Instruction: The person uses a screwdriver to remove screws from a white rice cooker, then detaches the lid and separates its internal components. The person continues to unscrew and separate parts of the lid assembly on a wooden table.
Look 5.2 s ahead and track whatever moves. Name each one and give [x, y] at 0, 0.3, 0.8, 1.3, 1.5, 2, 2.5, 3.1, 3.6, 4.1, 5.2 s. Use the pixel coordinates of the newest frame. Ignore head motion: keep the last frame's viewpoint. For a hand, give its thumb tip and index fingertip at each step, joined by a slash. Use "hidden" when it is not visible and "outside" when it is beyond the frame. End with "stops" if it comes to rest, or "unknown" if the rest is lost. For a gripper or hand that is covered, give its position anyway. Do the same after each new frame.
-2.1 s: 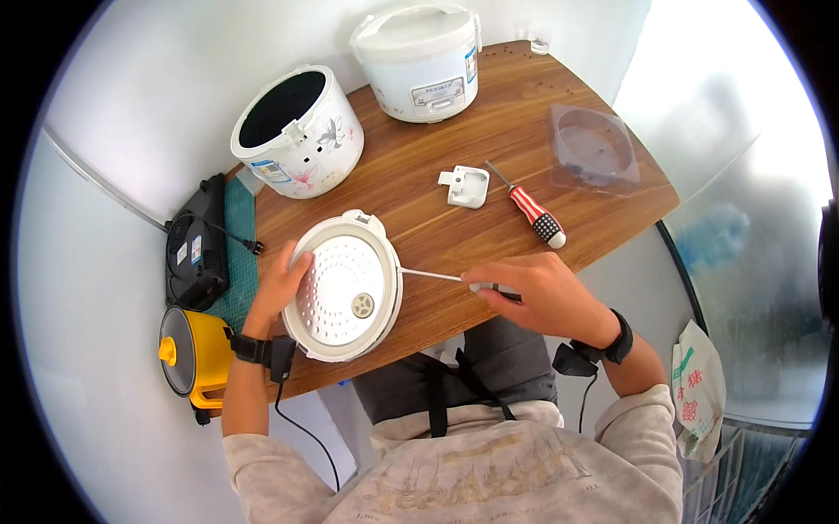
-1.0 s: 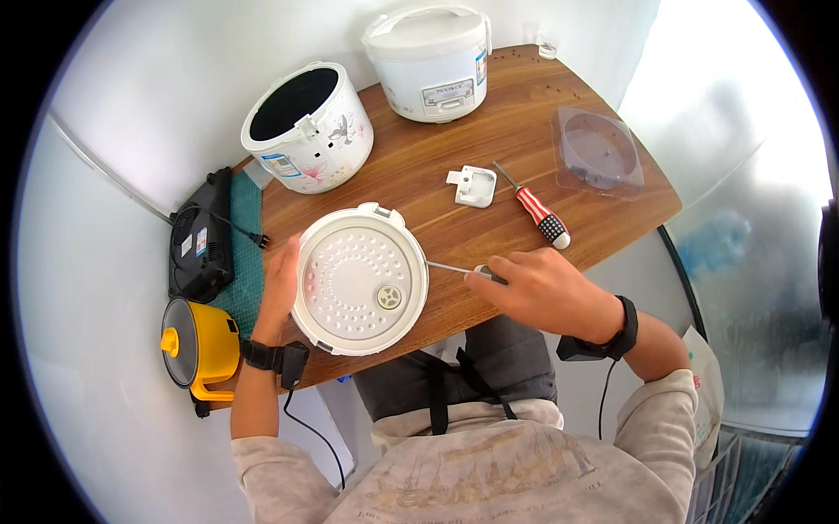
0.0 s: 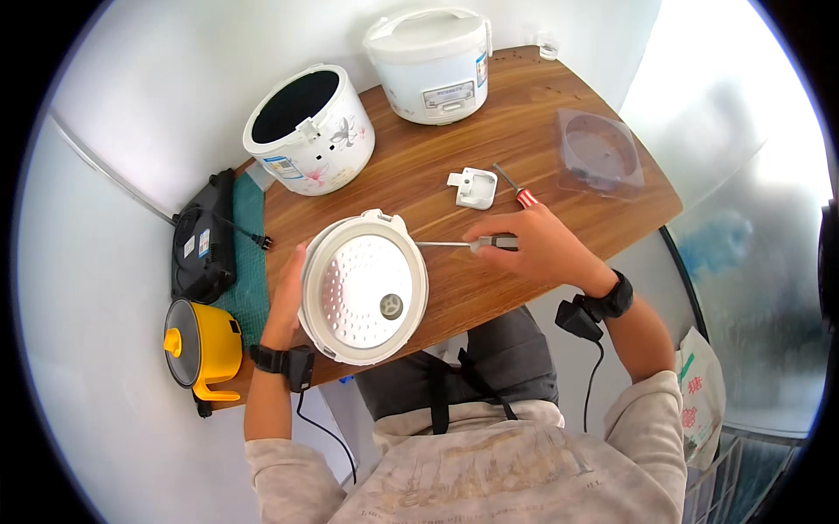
grey-handled screwdriver: [480, 244] [493, 241] [473, 233] [452, 231] [477, 210] [574, 197] [578, 226] [501, 314] [472, 320] [497, 310] [526, 268]
white outer lid shell: [359, 288] [363, 279] [372, 275] [377, 274] [361, 288] [347, 271] [301, 274] [278, 261] stops
dimpled metal inner lid with white rim: [367, 288] [369, 279] [377, 276] [378, 276] [386, 261] [465, 198] [448, 223] [428, 271] [421, 268] [429, 271] [413, 274]
left hand: [301, 246]/[323, 244] [298, 250]/[312, 241] [299, 260]/[313, 243] [298, 267]/[312, 249] [296, 267]/[312, 249] [276, 271]/[288, 253] [242, 284]/[245, 269] [234, 287]/[228, 276] [220, 307]/[200, 294] [393, 273]/[402, 250] [421, 312]/[438, 260]
right hand: [482, 251]/[472, 240] [505, 243]/[493, 228] [444, 253]/[457, 234] [431, 237]/[441, 227] [450, 219]/[456, 210] [548, 195]/[547, 186] [532, 230]/[533, 186] [480, 318]/[459, 307] [482, 314]/[455, 304] [485, 316]/[468, 279] [524, 268]/[515, 262]

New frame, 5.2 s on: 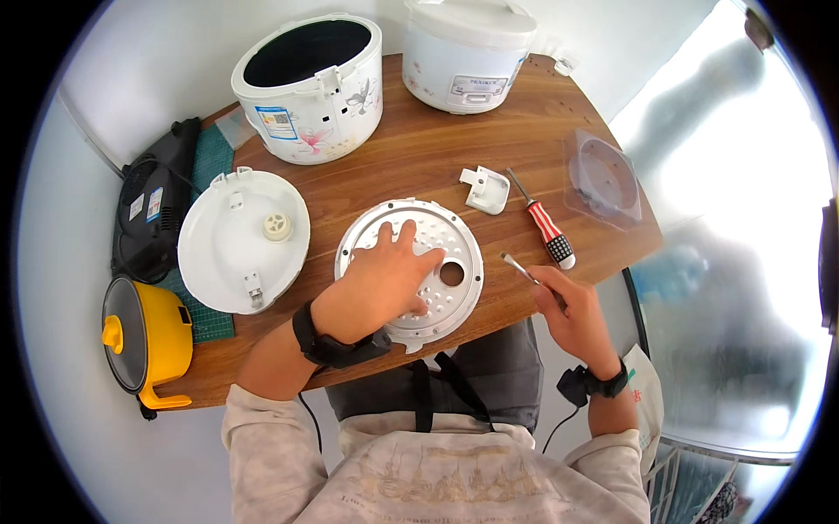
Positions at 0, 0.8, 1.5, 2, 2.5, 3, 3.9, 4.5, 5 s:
grey-handled screwdriver: [540, 286] [543, 273] [553, 267] [543, 251] [530, 251] [498, 281] [505, 243] [504, 262] [524, 246]
left hand: [414, 316]/[438, 261] [405, 319]/[434, 259] [407, 315]/[434, 258] [465, 298]/[472, 280] [468, 282]/[477, 275] [472, 282]/[476, 280] [472, 279]/[478, 271] [433, 291]/[460, 244] [424, 307]/[455, 250]
right hand: [538, 285]/[529, 277] [523, 279]/[511, 268] [527, 281]/[521, 278] [501, 292]/[503, 303] [477, 294]/[483, 302] [510, 296]/[513, 220] [492, 261]/[482, 220] [524, 269]/[496, 237] [516, 236]/[533, 209]

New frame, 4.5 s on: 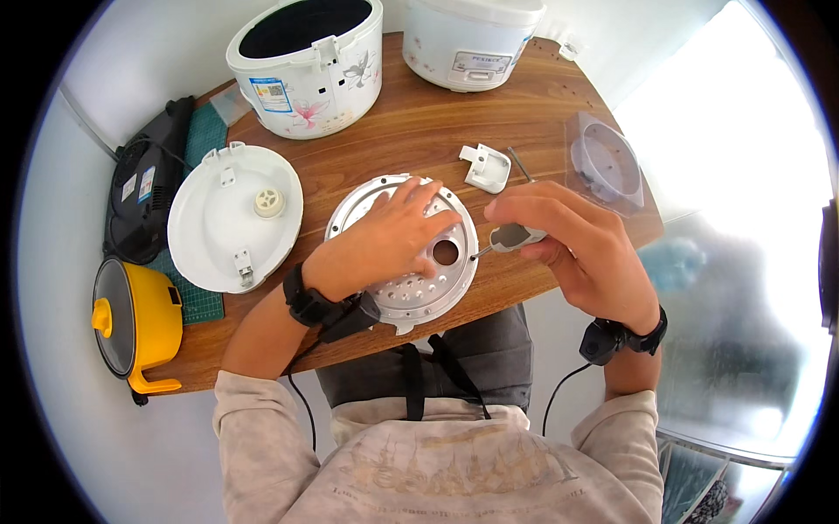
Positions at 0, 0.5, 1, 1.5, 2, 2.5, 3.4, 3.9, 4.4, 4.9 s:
grey-handled screwdriver: [505, 238] [526, 224] [568, 222] [538, 237] [532, 237] [532, 232] stops
left hand: [429, 271]/[457, 222] [419, 287]/[453, 229] [421, 286]/[455, 232] unknown
right hand: [525, 247]/[497, 212] [518, 213]/[535, 185] [588, 227]/[596, 186] [570, 242]/[570, 222] [566, 243]/[561, 222] [565, 229]/[560, 209] [556, 235]/[548, 214] [558, 236]/[550, 214] [559, 234]/[551, 213] [567, 239]/[558, 217]

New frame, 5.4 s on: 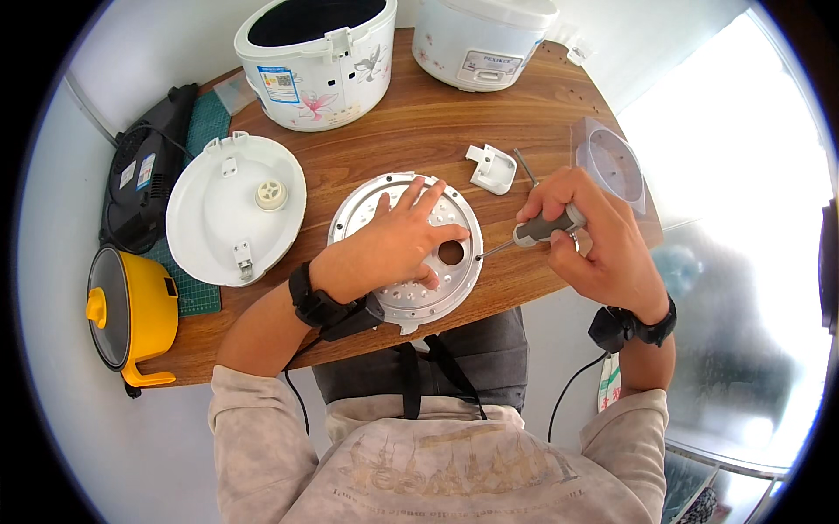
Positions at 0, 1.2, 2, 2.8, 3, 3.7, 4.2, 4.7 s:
grey-handled screwdriver: [528, 233] [534, 225] [541, 221] [492, 244] [490, 253] [484, 257] [480, 260] [468, 258]
dimpled metal inner lid with white rim: [405, 250] [406, 252] [406, 249] [394, 223] stops
left hand: [424, 285]/[461, 238] [426, 290]/[462, 238] [420, 289]/[465, 243] [411, 292]/[419, 268] [419, 293]/[426, 273] [421, 291]/[429, 274] [420, 291]/[429, 275] [420, 288]/[422, 266]
right hand: [565, 239]/[553, 215] [542, 228]/[558, 193] [547, 222]/[565, 188] [520, 254]/[521, 222] [517, 262]/[506, 231] [514, 271]/[507, 247] [508, 273]/[493, 251] [444, 290]/[461, 249]

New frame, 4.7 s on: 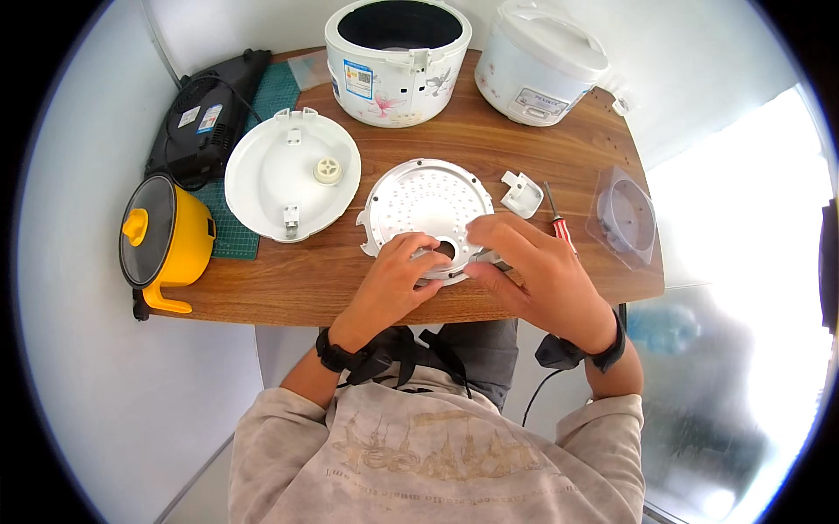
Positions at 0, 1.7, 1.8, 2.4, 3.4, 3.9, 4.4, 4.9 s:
grey-handled screwdriver: [486, 258] [485, 264] [487, 262] [487, 264] [492, 263] [491, 261] [524, 253] [507, 232]
left hand: [437, 282]/[443, 264] [433, 237]/[436, 203] stops
right hand: [463, 279]/[482, 250] [466, 297]/[473, 277] [470, 289]/[478, 267] [480, 276]/[505, 257] [480, 256]/[509, 244] [489, 266]/[506, 248] [541, 255]/[545, 240] [509, 236]/[519, 222]

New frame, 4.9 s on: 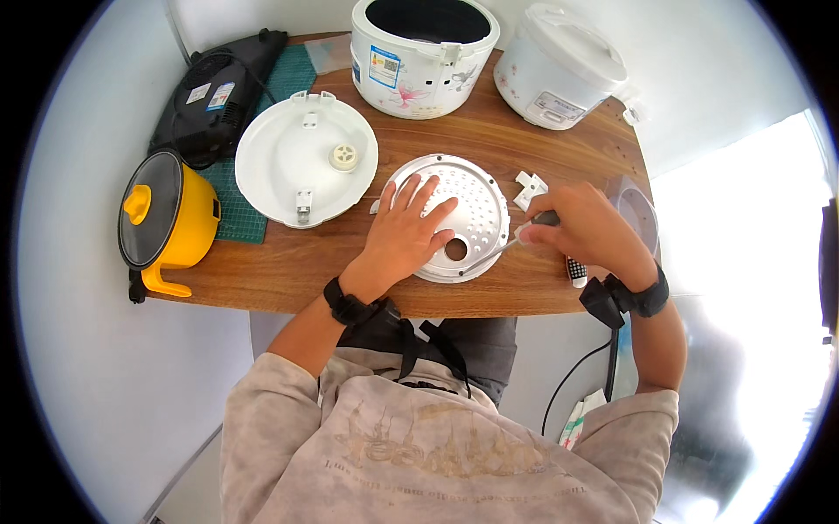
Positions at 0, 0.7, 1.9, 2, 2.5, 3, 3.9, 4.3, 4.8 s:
grey-handled screwdriver: [523, 232] [488, 226] [593, 254] [596, 250] [569, 255] [566, 255] [561, 241] [554, 228] [552, 226]
left hand: [447, 233]/[454, 200] [446, 231]/[451, 201] [437, 243]/[444, 213] [443, 243]/[449, 212] [472, 283]/[473, 241] [472, 282]/[474, 241] unknown
right hand: [525, 235]/[535, 222] [502, 228]/[498, 214] [604, 268]/[626, 251] [611, 261]/[631, 246] [580, 256]/[594, 246] [578, 252]/[591, 244] [572, 226]/[590, 221] [541, 216]/[567, 207] [541, 228]/[559, 210]

